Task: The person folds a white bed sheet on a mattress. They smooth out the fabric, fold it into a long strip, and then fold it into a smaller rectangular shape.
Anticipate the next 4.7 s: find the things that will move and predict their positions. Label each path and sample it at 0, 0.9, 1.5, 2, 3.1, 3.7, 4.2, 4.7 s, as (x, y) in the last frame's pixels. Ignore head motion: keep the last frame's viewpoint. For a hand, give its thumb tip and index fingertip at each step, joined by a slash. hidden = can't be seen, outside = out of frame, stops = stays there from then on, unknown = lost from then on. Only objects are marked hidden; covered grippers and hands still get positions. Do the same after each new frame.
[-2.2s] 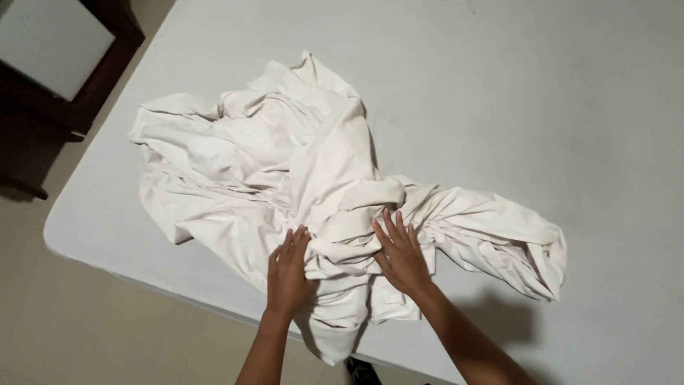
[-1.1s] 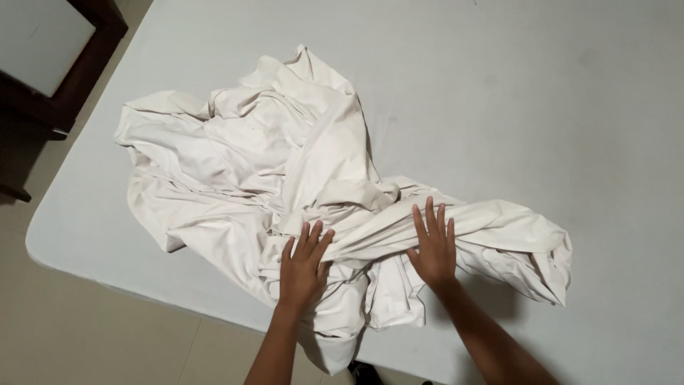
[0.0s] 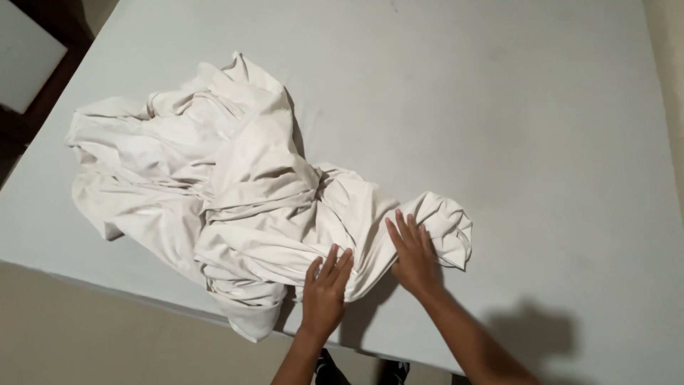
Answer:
white bed sheet: (251, 195) (278, 188) (297, 182) (316, 215) (264, 219) (266, 221) (255, 212) (262, 205)
left hand: (334, 283)/(350, 260) (430, 272)/(446, 244) (465, 277)/(483, 252) (468, 288)/(461, 253) (318, 261)/(313, 229) (338, 274)/(322, 245) (336, 270)/(332, 253) (347, 284)/(340, 258)
right hand: (407, 259)/(388, 218) (518, 250)/(500, 218) (557, 270)/(549, 232) (536, 275)/(542, 241) (353, 262)/(353, 229) (356, 274)/(343, 258) (361, 284)/(347, 273) (365, 280)/(355, 271)

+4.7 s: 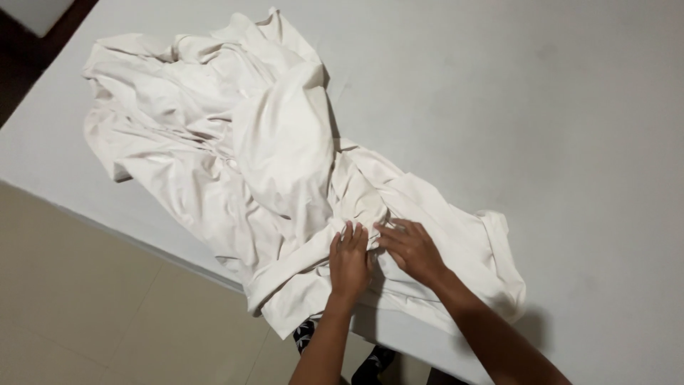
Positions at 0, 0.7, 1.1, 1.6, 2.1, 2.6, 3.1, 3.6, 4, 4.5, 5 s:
white bed sheet: (286, 171) (315, 179) (335, 182) (343, 183) (309, 197) (300, 193) (299, 177) (298, 193) (282, 191) (297, 194) (314, 185)
left hand: (369, 254)/(364, 228) (429, 260)/(437, 231) (497, 258)/(512, 232) (468, 248)/(467, 215) (389, 262)/(405, 240) (366, 275)/(373, 250) (363, 244)/(354, 223) (385, 262)/(379, 234) (403, 255)/(401, 226) (467, 252)/(460, 220) (433, 234)/(419, 205)
right hand: (389, 250)/(379, 240) (443, 213)/(415, 201) (514, 215)/(489, 200) (505, 234)/(475, 225) (441, 252)/(419, 226) (395, 241)/(364, 220) (382, 238)/(357, 204) (394, 207)/(361, 196) (408, 197)/(380, 186) (482, 198)/(457, 178) (447, 217)/(427, 194)

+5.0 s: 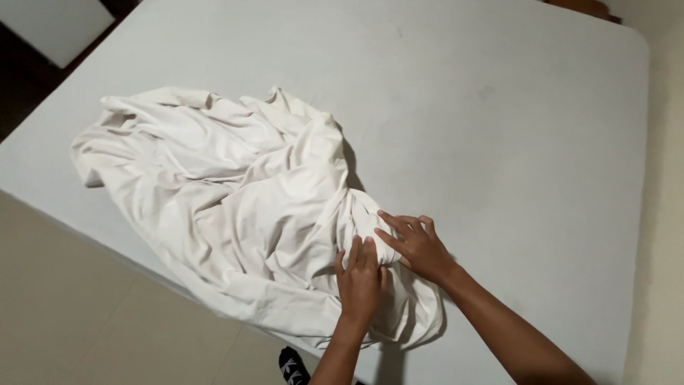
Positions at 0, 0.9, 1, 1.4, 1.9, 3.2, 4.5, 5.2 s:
white bed sheet: (273, 214) (270, 212) (273, 212) (278, 204) (290, 206) (317, 229) (371, 260) (403, 251)
left hand: (381, 270)/(369, 240) (351, 270)/(337, 235) (349, 274)/(343, 242) (362, 294)/(369, 258) (410, 300)/(429, 266) (381, 249)/(384, 224) (378, 229)/(380, 220) (402, 246)/(410, 237)
right hand: (398, 255)/(377, 231) (377, 249)/(345, 236) (380, 248)/(347, 237) (380, 239)/(359, 223) (443, 255)/(432, 233) (463, 262)/(461, 236) (466, 273)/(469, 256) (447, 285)/(466, 265)

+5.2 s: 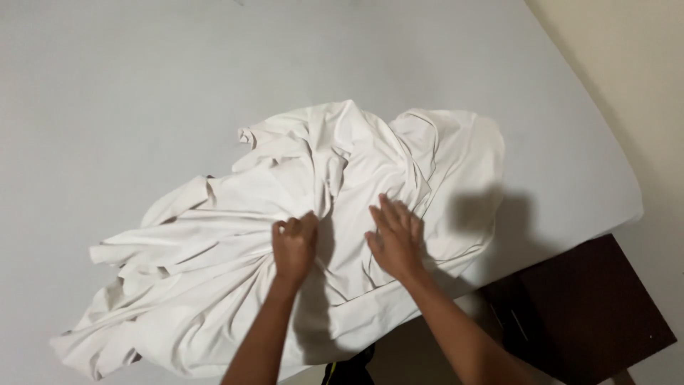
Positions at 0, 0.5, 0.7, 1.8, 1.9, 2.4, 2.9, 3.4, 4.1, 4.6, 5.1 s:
white bed sheet: (315, 230) (316, 249) (323, 251) (323, 293) (322, 298) (327, 305) (335, 294) (330, 306) (329, 310) (325, 307) (312, 323)
left hand: (312, 227)/(313, 214) (333, 276)/(338, 262) (306, 279)/(310, 252) (279, 324)/(288, 314) (275, 336)/(282, 324) outside/(277, 381) (265, 353)/(274, 329) (259, 381)/(268, 368) outside/(246, 378) outside outside
right hand: (368, 234)/(372, 207) (353, 263)/(346, 247) (354, 270)/(346, 254) (315, 348)/(312, 326) (299, 357)/(310, 334) (291, 380)/(296, 359) outside/(298, 377) outside outside outside outside

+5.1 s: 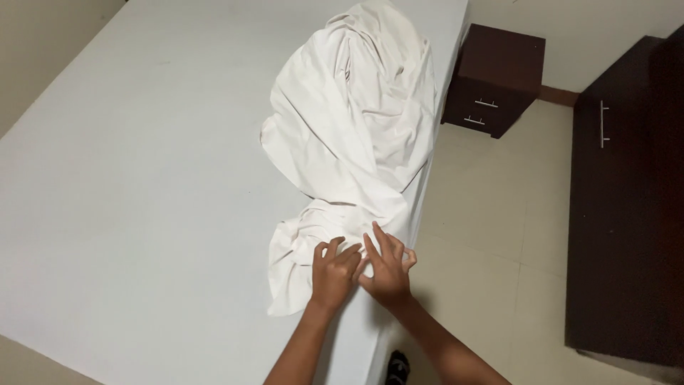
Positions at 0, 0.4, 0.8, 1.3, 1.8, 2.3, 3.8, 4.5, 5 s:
white bed sheet: (347, 139) (334, 143) (315, 155) (288, 178) (208, 186) (141, 202) (44, 199) (25, 201) (51, 199)
left hand: (365, 259)/(359, 256) (319, 286)/(323, 266) (291, 288)/(309, 272) (266, 333)/(278, 322) (188, 338)/(200, 321) (99, 336)/(109, 322) (9, 321)/(16, 312) (6, 309)/(5, 284) (3, 296)/(3, 276)
right hand: (364, 271)/(365, 239) (346, 293)/(333, 261) (317, 344)/(289, 309) (267, 357)/(295, 314) outside/(174, 366) outside/(126, 375) outside outside outside/(42, 349)

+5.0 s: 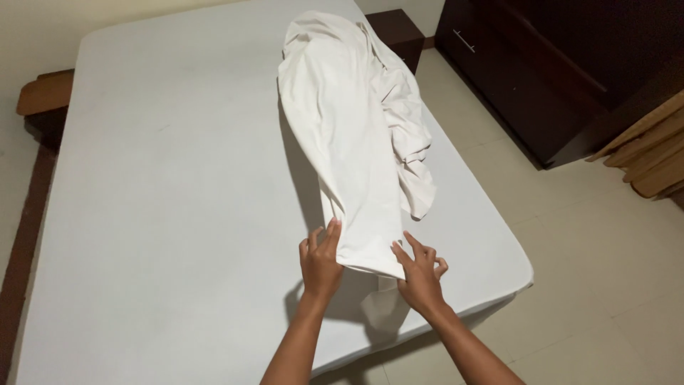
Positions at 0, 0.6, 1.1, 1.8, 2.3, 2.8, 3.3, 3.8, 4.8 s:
white bed sheet: (355, 139) (353, 140) (358, 118) (360, 109) (355, 106) (343, 106) (342, 108) (336, 110) (331, 110)
left hand: (331, 248)/(336, 223) (338, 251)/(337, 225) (338, 214)/(317, 186) (350, 207)/(353, 179) (346, 184)/(341, 158) (306, 171)/(294, 143) (310, 181)/(312, 156) (300, 173)/(307, 157) (314, 197)/(318, 168)
right hand: (412, 282)/(393, 248) (370, 267)/(345, 230) (386, 259)/(359, 225) (360, 222)/(366, 177) (369, 212)/(350, 176) (372, 210)/(350, 179) (325, 203)/(337, 156) (348, 205)/(332, 174) (343, 202)/(323, 177)

